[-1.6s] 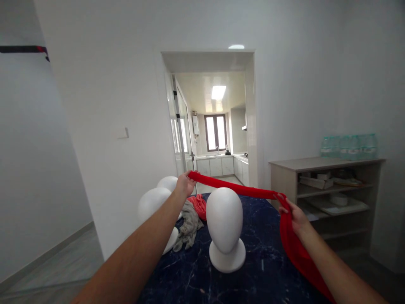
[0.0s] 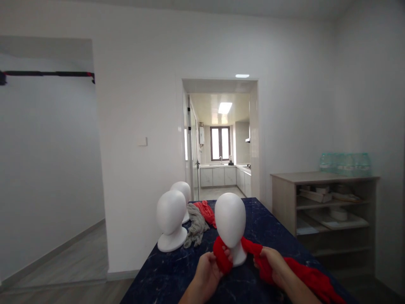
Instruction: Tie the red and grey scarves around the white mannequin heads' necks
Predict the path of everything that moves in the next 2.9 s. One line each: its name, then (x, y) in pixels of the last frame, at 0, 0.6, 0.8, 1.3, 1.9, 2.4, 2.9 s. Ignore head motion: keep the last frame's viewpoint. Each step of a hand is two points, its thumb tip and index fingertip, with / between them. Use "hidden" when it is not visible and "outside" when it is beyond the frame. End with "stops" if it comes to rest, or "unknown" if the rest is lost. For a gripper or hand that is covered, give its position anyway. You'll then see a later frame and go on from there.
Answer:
red scarf: (253, 249) (238, 255) (234, 256) (232, 254) (230, 260) (228, 262) (226, 262)
left hand: (219, 256)/(224, 244) (239, 260)/(239, 252) (239, 258)/(237, 248) (235, 259)/(235, 248) (222, 253)/(223, 242) (214, 272)/(218, 257) (204, 251)/(211, 239)

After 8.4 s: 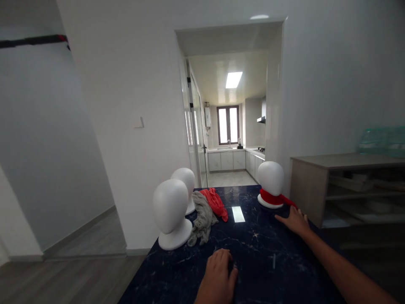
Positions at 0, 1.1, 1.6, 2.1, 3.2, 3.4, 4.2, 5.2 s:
white mannequin head: (171, 213) hidden (231, 225) (232, 225) stops
grey scarf: (203, 220) (203, 220) (203, 220) (203, 220) (196, 252) (194, 261) (175, 276) (174, 278)
right hand: (276, 215)/(289, 206) (286, 240)/(294, 234) (288, 241)/(294, 235) (287, 241)/(294, 236) stops

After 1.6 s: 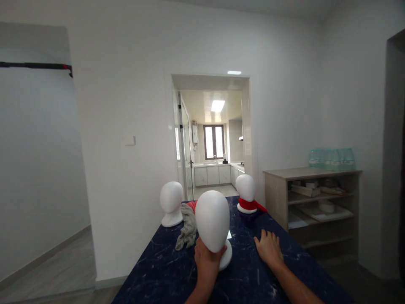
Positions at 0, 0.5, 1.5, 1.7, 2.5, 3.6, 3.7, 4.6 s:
grey scarf: (187, 228) (187, 228) (183, 254) (182, 261) (167, 267) (166, 270) (165, 271) (207, 248)

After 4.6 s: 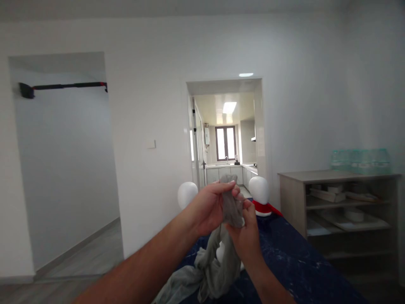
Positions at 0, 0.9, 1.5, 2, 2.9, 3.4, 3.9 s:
grey scarf: (227, 241) (278, 158) (261, 183) (256, 235) (256, 257) (252, 251) (257, 256)
left hand: (238, 182)/(234, 192) (209, 118)/(205, 121) (202, 169)/(199, 168) (193, 212)/(193, 212) (231, 267)/(236, 255) (244, 264)/(243, 258) (243, 266)/(240, 254)

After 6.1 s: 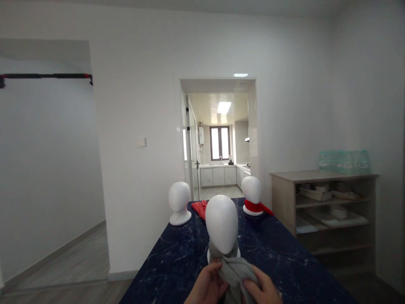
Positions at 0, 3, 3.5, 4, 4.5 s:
white mannequin head: (222, 229) (266, 209) stops
grey scarf: (232, 270) (267, 226) stops
left hand: (224, 264)/(225, 259) (219, 270)/(215, 248) (218, 268)/(219, 257) (217, 264)/(218, 256) (181, 226)/(169, 223)
right hand: (245, 276)/(240, 267) (269, 235)/(281, 228) (265, 248)/(272, 245) stops

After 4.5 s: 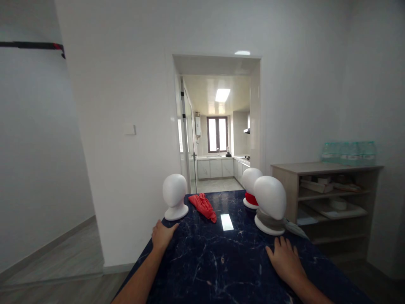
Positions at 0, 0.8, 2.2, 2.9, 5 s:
white mannequin head: (175, 195) (176, 193) (227, 226) (223, 227) (223, 224)
left hand: (176, 222)/(164, 218) (178, 204)/(172, 203) (230, 248)/(220, 234) (228, 248)/(219, 231) unknown
right hand: (269, 246)/(277, 239) (270, 247)/(275, 237) (232, 256)/(230, 234) (232, 257)/(230, 229) (233, 257)/(230, 229)

